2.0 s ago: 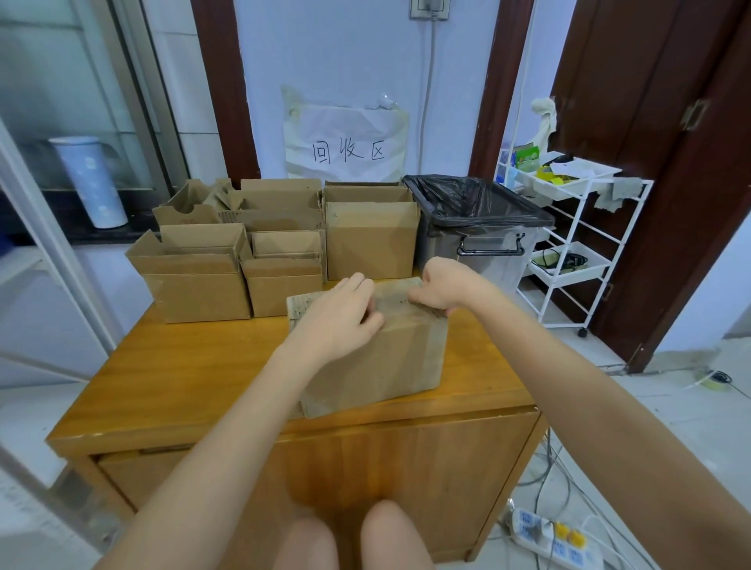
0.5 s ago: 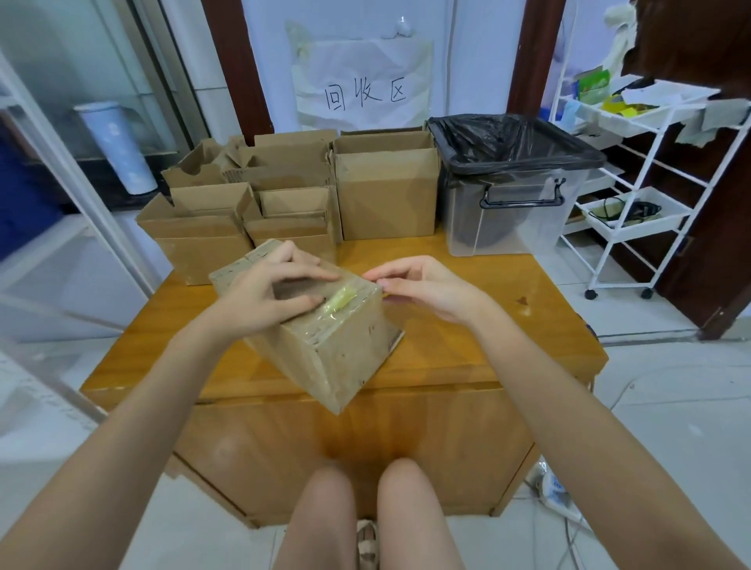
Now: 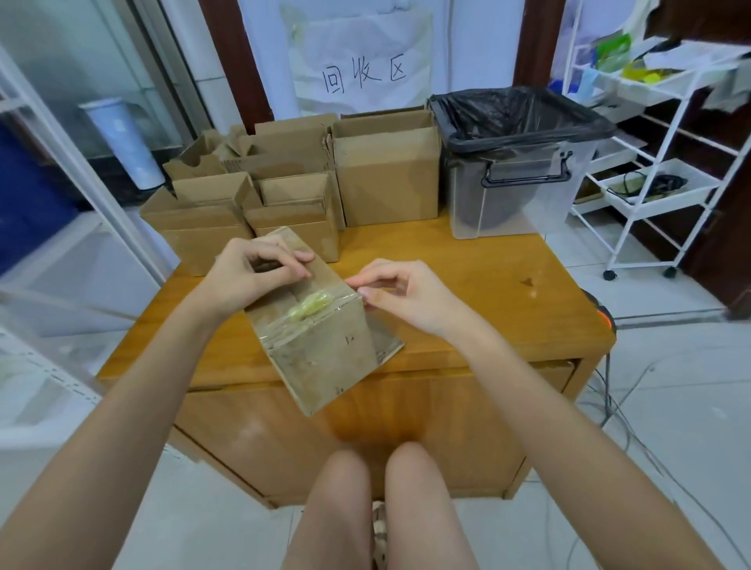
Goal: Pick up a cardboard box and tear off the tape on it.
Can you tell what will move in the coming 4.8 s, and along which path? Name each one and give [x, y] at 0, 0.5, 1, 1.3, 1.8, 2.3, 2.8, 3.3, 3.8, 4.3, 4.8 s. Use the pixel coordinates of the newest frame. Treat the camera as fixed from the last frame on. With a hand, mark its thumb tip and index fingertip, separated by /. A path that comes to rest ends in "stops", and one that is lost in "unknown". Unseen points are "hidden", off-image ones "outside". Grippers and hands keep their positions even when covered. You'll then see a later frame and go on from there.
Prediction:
taped brown cardboard box: [319, 323] [318, 324] [309, 322] [307, 317] [305, 315] [311, 306] [318, 296] [326, 289] [330, 289] [328, 286] [324, 278]
wad of yellowish clear tape: [311, 306] [312, 306] [336, 291] [330, 292] [343, 288] [390, 252] [402, 237] [414, 244] [420, 252] [415, 242] [411, 233]
left hand: [306, 273]/[314, 276] [315, 263]/[309, 283] [342, 302]/[330, 290] [337, 301]/[329, 293] [349, 287]/[330, 285] [381, 244]/[365, 256] [398, 233]/[383, 244] [416, 247]/[412, 252] [420, 258]/[420, 247] [420, 248]/[402, 226] [412, 240]/[410, 229]
right hand: [359, 292]/[344, 274] [342, 297]/[329, 286] [347, 291]/[354, 286] [363, 287]/[345, 261] [389, 284]/[387, 285] [429, 233]/[423, 232] [443, 214]/[445, 191] [424, 207]/[419, 205] [390, 240]/[394, 243] [420, 250]/[413, 238] [417, 237]/[412, 215]

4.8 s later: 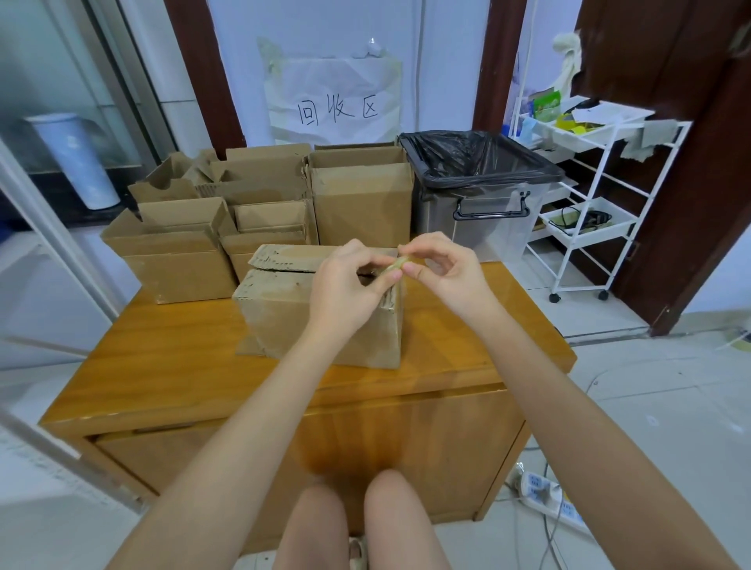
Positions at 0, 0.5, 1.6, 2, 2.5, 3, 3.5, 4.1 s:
taped brown cardboard box: [319, 307] [330, 296] stops
wad of yellowish clear tape: [399, 262] [400, 256] [410, 242] [406, 241] [404, 237] [408, 232] [407, 234] [423, 253]
left hand: [400, 269]/[398, 258] [403, 263]/[398, 256] [401, 236]/[403, 235] [397, 239]/[406, 236] [397, 236]/[402, 232] [401, 239]/[404, 228] [394, 240]/[400, 225] [380, 242]/[391, 244]
right hand: [403, 266]/[400, 246] [405, 282]/[407, 284] [427, 245]/[437, 244] [414, 241]/[421, 232] [413, 240]/[409, 240] [405, 243]/[405, 227] [400, 246]/[403, 228] [425, 251]/[418, 231]

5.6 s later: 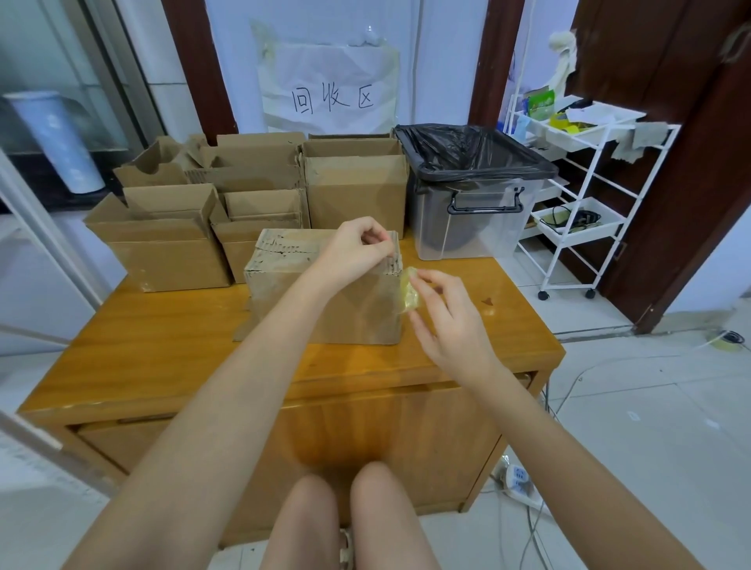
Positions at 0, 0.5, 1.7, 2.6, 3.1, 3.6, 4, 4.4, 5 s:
wad of yellowish clear tape: [410, 290] [411, 301] [409, 313] [410, 336] [419, 259] [405, 214] [391, 224] [385, 223] [383, 211]
left hand: [390, 243]/[392, 241] [390, 245]/[394, 243] [396, 243]/[400, 249] [406, 266]/[402, 258] [405, 224]/[408, 238] [398, 232]/[396, 229] [384, 210]/[392, 232] [380, 205]/[371, 230] [377, 210]/[378, 204]
right hand: [415, 300]/[418, 272] [398, 321]/[392, 313] [442, 321]/[404, 302] [423, 321]/[407, 326] [433, 246]/[427, 234] [401, 212]/[403, 206] [385, 223]/[384, 208] [389, 211]/[376, 198] [386, 204]/[382, 200]

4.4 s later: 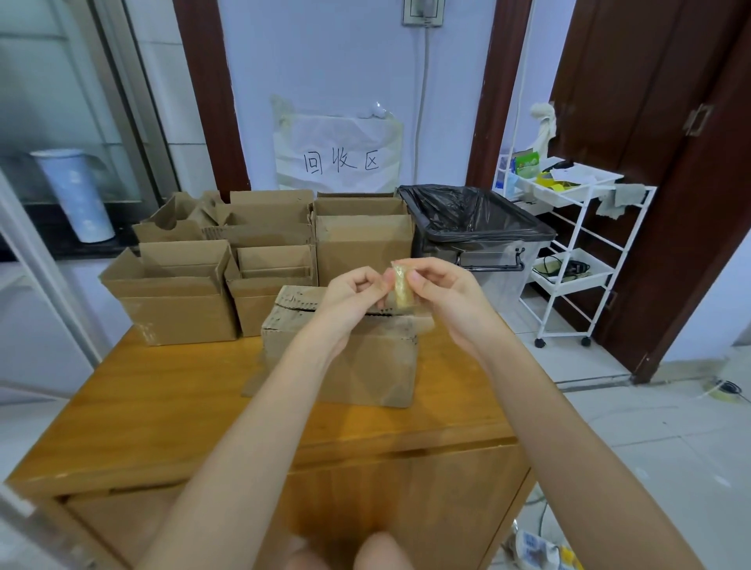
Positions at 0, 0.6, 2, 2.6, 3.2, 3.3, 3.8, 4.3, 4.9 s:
wad of yellowish clear tape: [401, 287] [398, 274] [382, 282] [384, 273] [383, 277] [382, 278] [433, 246] [473, 190] [453, 200]
left hand: [397, 270]/[388, 293] [392, 274]/[393, 267] [375, 250]/[402, 271] [377, 264]/[378, 281] [378, 254]/[377, 279] [375, 254]/[384, 277] [396, 286]/[401, 284] [437, 295]/[443, 292] [450, 309]/[441, 276]
right hand: [405, 276]/[393, 264] [401, 269]/[397, 264] [383, 277]/[390, 262] [372, 292]/[379, 269] [380, 292]/[380, 272] [380, 291]/[379, 272] [429, 255]/[428, 234] [480, 189]/[476, 191] [449, 200]/[456, 202]

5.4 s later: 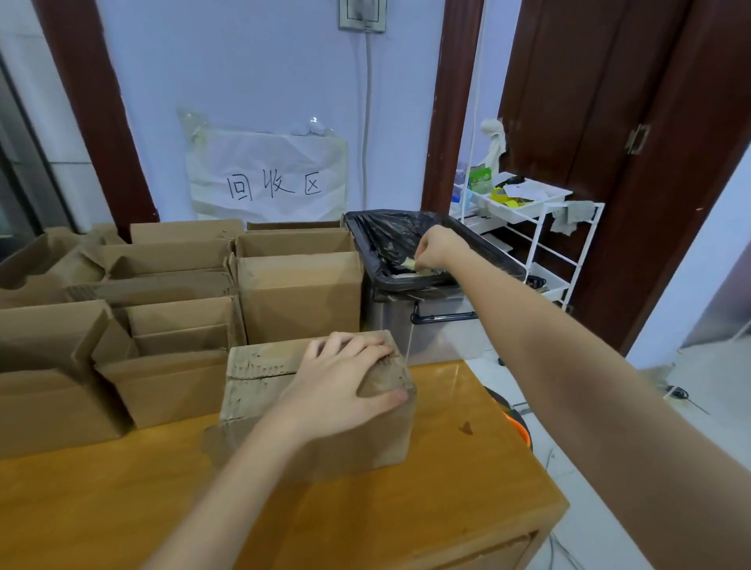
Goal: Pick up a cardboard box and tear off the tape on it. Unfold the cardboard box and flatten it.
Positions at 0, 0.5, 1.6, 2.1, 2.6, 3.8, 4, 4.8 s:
taped brown cardboard box: [317, 409] [317, 409] [259, 455] [264, 467] [273, 457] [280, 436] [282, 435] [272, 436]
left hand: [412, 385]/[401, 336] [414, 385]/[403, 339] [220, 438]/[223, 425] [158, 443]/[109, 508] outside/[137, 455] outside/[149, 488] outside/[178, 447] [107, 498]/[85, 468]
right hand: [418, 268]/[419, 265] [420, 247]/[425, 256] [320, 404]/[334, 421] [317, 389]/[326, 417] [324, 443]/[323, 408] [332, 322]/[347, 339] [295, 392]/[349, 356] [379, 397]/[368, 417]

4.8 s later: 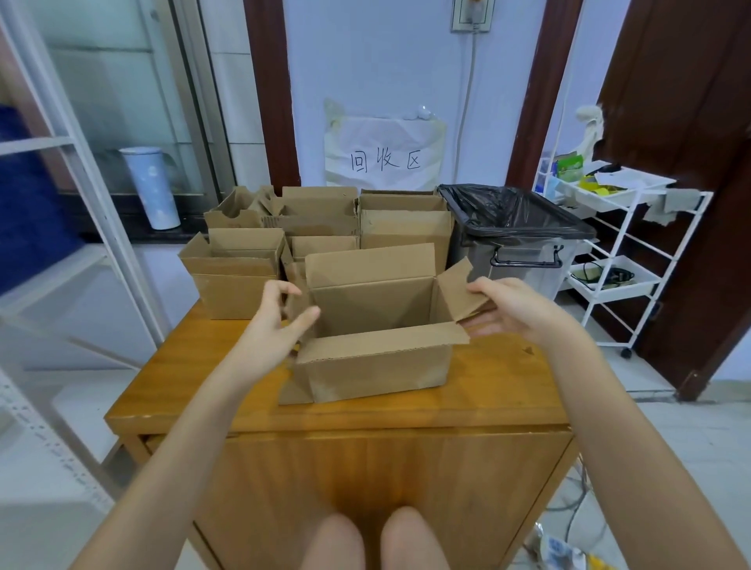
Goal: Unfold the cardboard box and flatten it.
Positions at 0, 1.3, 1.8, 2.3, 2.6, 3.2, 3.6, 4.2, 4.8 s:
taped brown cardboard box: [378, 329] [371, 306] [384, 360] [379, 371] [399, 377] [399, 393] [400, 394] [448, 378] [485, 359]
left hand: [317, 305]/[303, 293] [301, 311]/[296, 292] [323, 325]/[322, 329] [310, 335]/[317, 323] [356, 355]/[359, 324] [399, 403]/[390, 370] [399, 394]/[391, 364] [446, 381]/[436, 353] [486, 359]/[476, 337]
right hand: [465, 287]/[456, 301] [441, 312]/[442, 288] [446, 323]/[467, 351] [432, 331]/[445, 296] [421, 365]/[426, 330] [417, 380]/[423, 347] [413, 365]/[419, 336] [457, 372]/[460, 344] [500, 352]/[499, 331]

